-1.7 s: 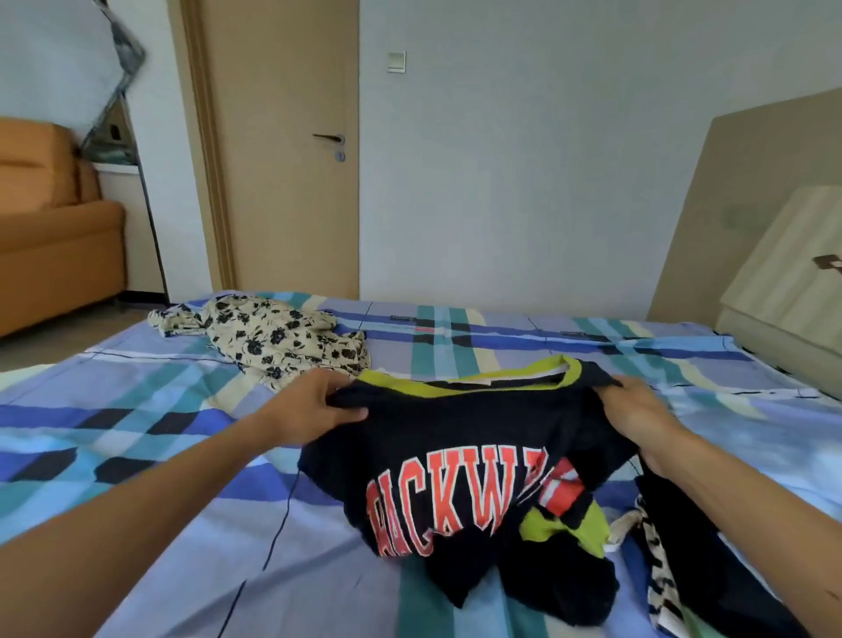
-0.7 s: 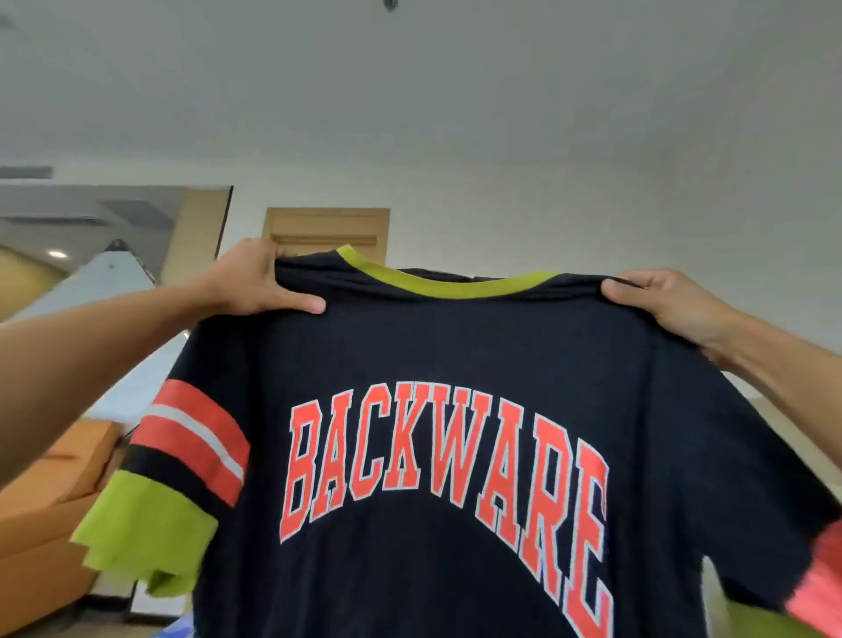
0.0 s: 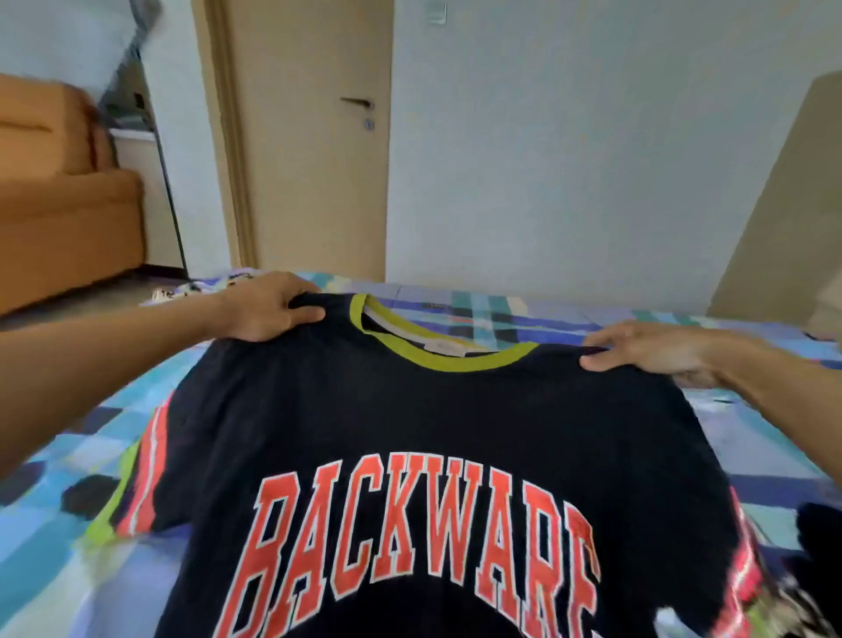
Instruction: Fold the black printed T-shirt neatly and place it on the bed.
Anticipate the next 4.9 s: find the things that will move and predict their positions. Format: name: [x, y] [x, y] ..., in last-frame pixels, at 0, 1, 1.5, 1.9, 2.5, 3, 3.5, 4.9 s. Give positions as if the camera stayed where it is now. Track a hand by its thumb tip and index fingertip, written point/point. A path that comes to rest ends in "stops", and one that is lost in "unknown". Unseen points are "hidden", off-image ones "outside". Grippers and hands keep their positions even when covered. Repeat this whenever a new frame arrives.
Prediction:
black printed T-shirt: [428, 500] [417, 523] [422, 527] [416, 531] [422, 571] [419, 572] [414, 626] [381, 534]
left hand: [324, 311]/[311, 319] [533, 481]/[519, 456] [538, 487]/[518, 455] [555, 500]/[520, 453] [643, 571]/[608, 505] outside/[538, 549] [440, 565]/[437, 539] [125, 462]/[130, 449]
right hand: [580, 368]/[576, 367] [577, 501]/[588, 496] [680, 487]/[699, 483] [672, 459]/[703, 454] [674, 454]/[690, 445] [517, 397]/[520, 396] [509, 532]/[514, 492] [269, 498]/[299, 461]

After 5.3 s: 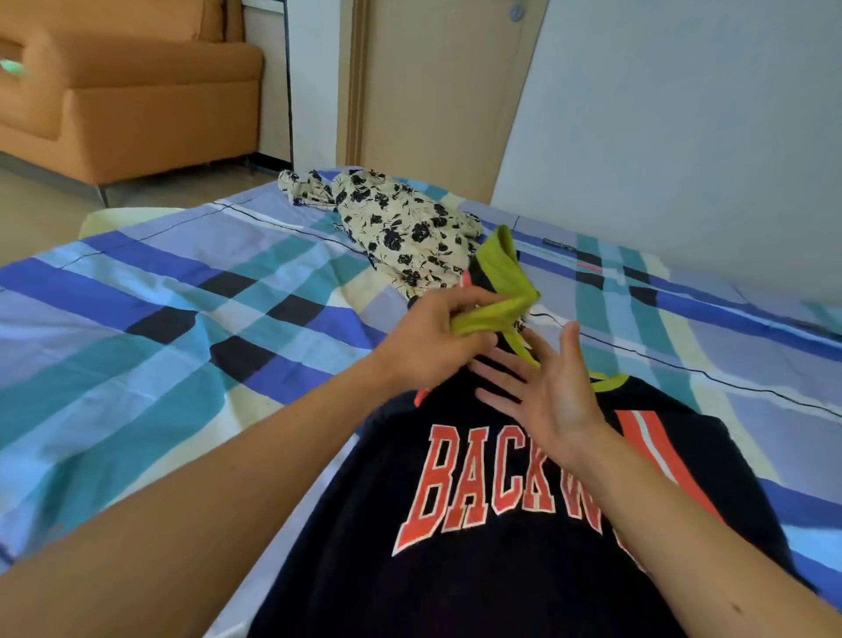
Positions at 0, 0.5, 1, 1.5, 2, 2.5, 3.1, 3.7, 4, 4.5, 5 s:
black printed T-shirt: [520, 513] [545, 539] [544, 541] [532, 540] [540, 562] [551, 594] [565, 591] outside outside outside outside
left hand: [488, 337]/[506, 309] [505, 453]/[503, 396] [519, 428]/[494, 410] [495, 383]/[482, 346] unknown
right hand: [567, 319]/[514, 321] [579, 402]/[622, 354] [633, 452]/[652, 414] [653, 455]/[649, 415] unknown

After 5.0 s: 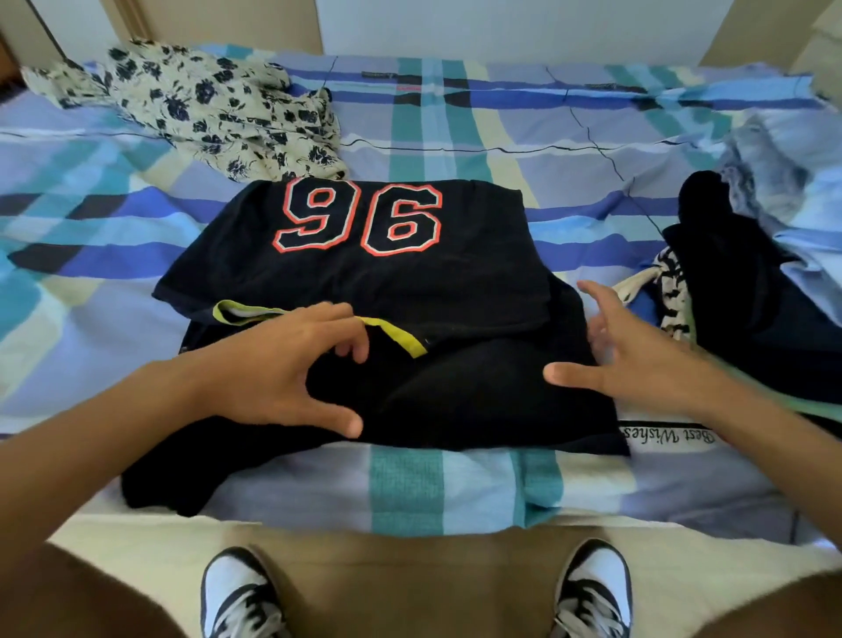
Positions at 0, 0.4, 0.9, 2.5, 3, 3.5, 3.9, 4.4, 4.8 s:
black printed T-shirt: [382, 329] [381, 323] [384, 346] [389, 354] [385, 378] [388, 363] [387, 350] [392, 327] [396, 266]
left hand: [365, 431]/[366, 363] [260, 417]/[312, 369] [103, 435]/[164, 463] [250, 428]/[253, 419] [317, 285]/[308, 270] [269, 221]/[262, 227] [271, 211]/[257, 217] [277, 187]/[261, 186] [242, 155]/[226, 153]
right hand: [541, 374]/[556, 296] [580, 414]/[570, 410] [631, 466]/[604, 456] [556, 456]/[552, 438] [491, 290]/[517, 292] [516, 219]/[520, 229] [555, 213]/[570, 214] [517, 192]/[525, 185] [533, 169]/[545, 158]

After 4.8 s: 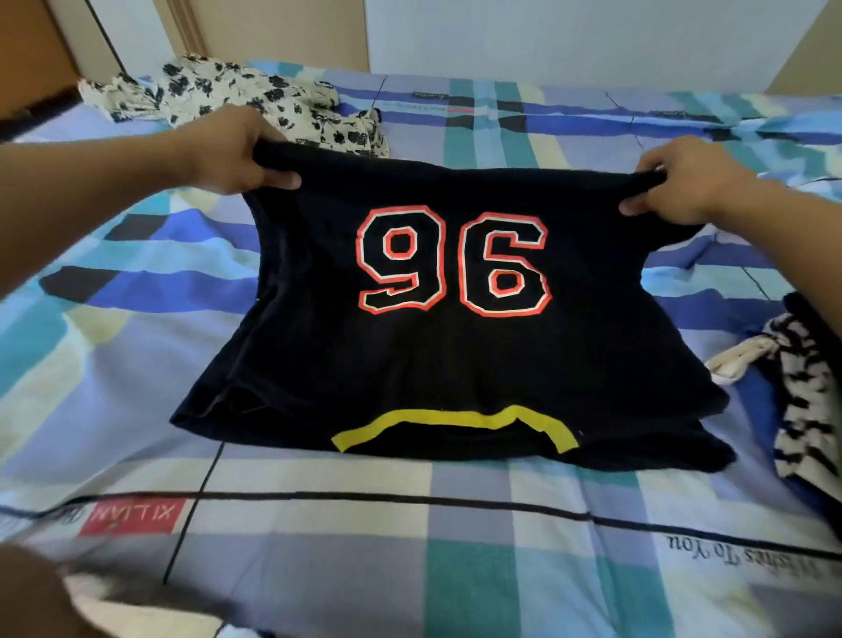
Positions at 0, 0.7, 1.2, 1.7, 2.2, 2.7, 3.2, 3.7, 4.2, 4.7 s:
black printed T-shirt: [454, 316] [450, 391] [447, 388] [459, 390] [469, 390] [441, 389] [347, 358] [344, 391] [340, 383] [336, 376]
left hand: [293, 184]/[276, 181] [177, 436]/[204, 432] [322, 283]/[302, 312] [320, 274]/[296, 277] [523, 421]/[505, 348] [529, 267]/[535, 298] [274, 280]/[300, 273] [400, 357]/[397, 297] [316, 336]/[269, 280] [274, 357]/[295, 291]
right hand: [620, 212]/[636, 201] [723, 515]/[716, 488] [588, 305]/[596, 337] [609, 294]/[637, 337] [657, 360]/[634, 317] [602, 258]/[524, 229] [523, 328]/[511, 303] [416, 323]/[409, 270] [395, 379]/[408, 319] [413, 380]/[419, 299]

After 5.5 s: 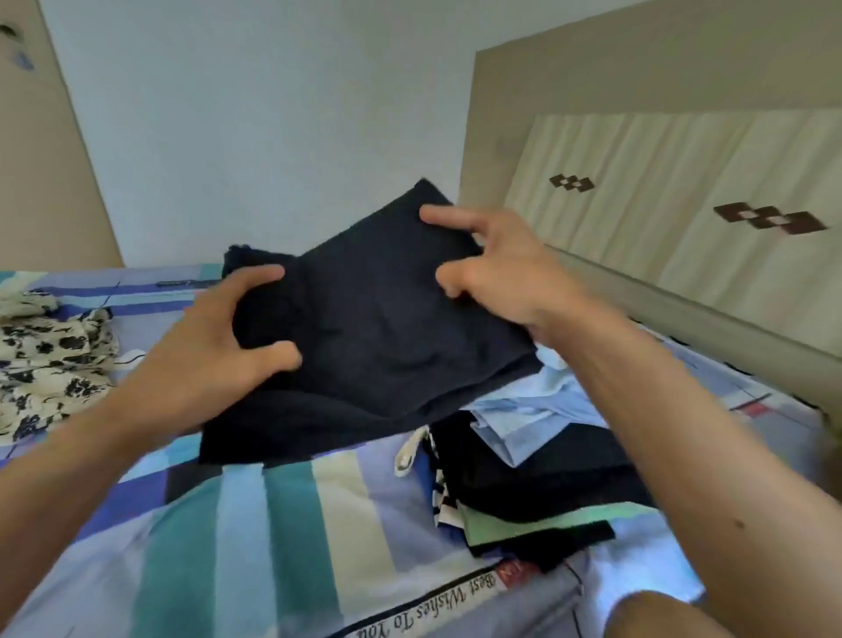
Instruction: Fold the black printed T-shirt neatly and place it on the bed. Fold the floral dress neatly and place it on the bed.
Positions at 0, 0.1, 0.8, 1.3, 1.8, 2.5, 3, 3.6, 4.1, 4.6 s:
black printed T-shirt: [375, 335] [465, 268] [547, 354] [549, 365] [408, 324] stops
cream and black floral dress: [50, 368] [50, 368] [50, 368] [50, 368] [50, 368] [50, 368] [50, 368] outside outside outside
left hand: [300, 362]/[297, 273] [407, 280]/[389, 203] [524, 350]/[485, 301] [538, 351]/[506, 298] [433, 310]/[431, 275] [1, 444]/outside outside outside [89, 485]/[107, 475] [77, 480]/[28, 460]
right hand: [447, 285]/[421, 210] [554, 230]/[521, 168] [594, 330]/[587, 291] [555, 325]/[567, 298] [491, 302]/[504, 265] [109, 435]/[129, 382] [57, 442]/[50, 377] outside [18, 385]/[78, 344] [181, 497]/[177, 459]

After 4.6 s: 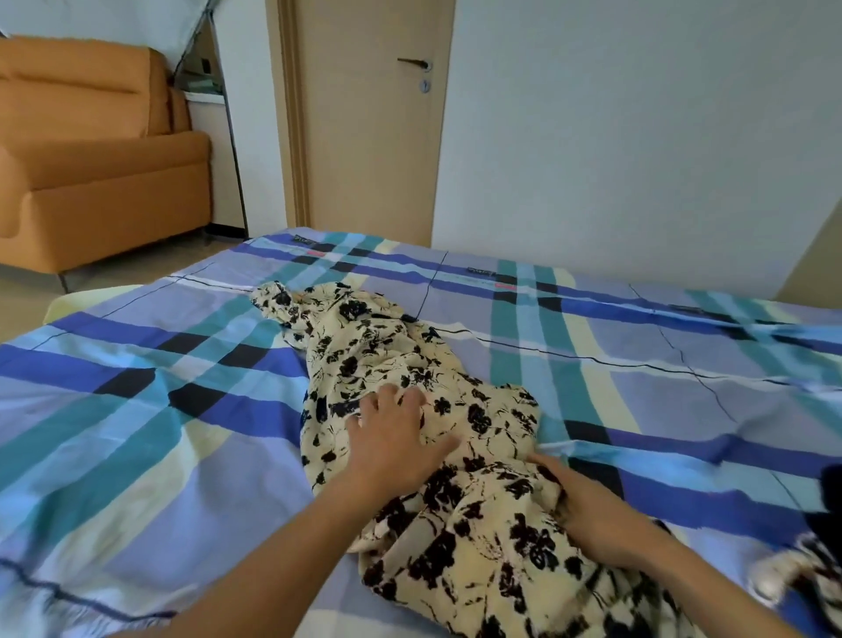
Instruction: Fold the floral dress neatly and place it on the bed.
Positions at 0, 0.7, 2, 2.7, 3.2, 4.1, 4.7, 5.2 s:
cream and black floral dress: [441, 454] [490, 441] [398, 482] [408, 500] [544, 395] [575, 392] [502, 455] [512, 495]
left hand: [465, 435]/[427, 398] [411, 341]/[428, 326] [410, 462]/[372, 378] [377, 393]/[397, 370] [319, 343]/[328, 347] [465, 351]/[466, 379] [396, 309]/[410, 332] [461, 494]/[461, 460]
right hand: [525, 490]/[518, 448] [655, 412]/[624, 351] [402, 623]/[403, 601] [434, 488]/[428, 468] [647, 270]/[702, 247] [780, 209]/[791, 255] [626, 349]/[638, 369] [522, 447]/[527, 440]

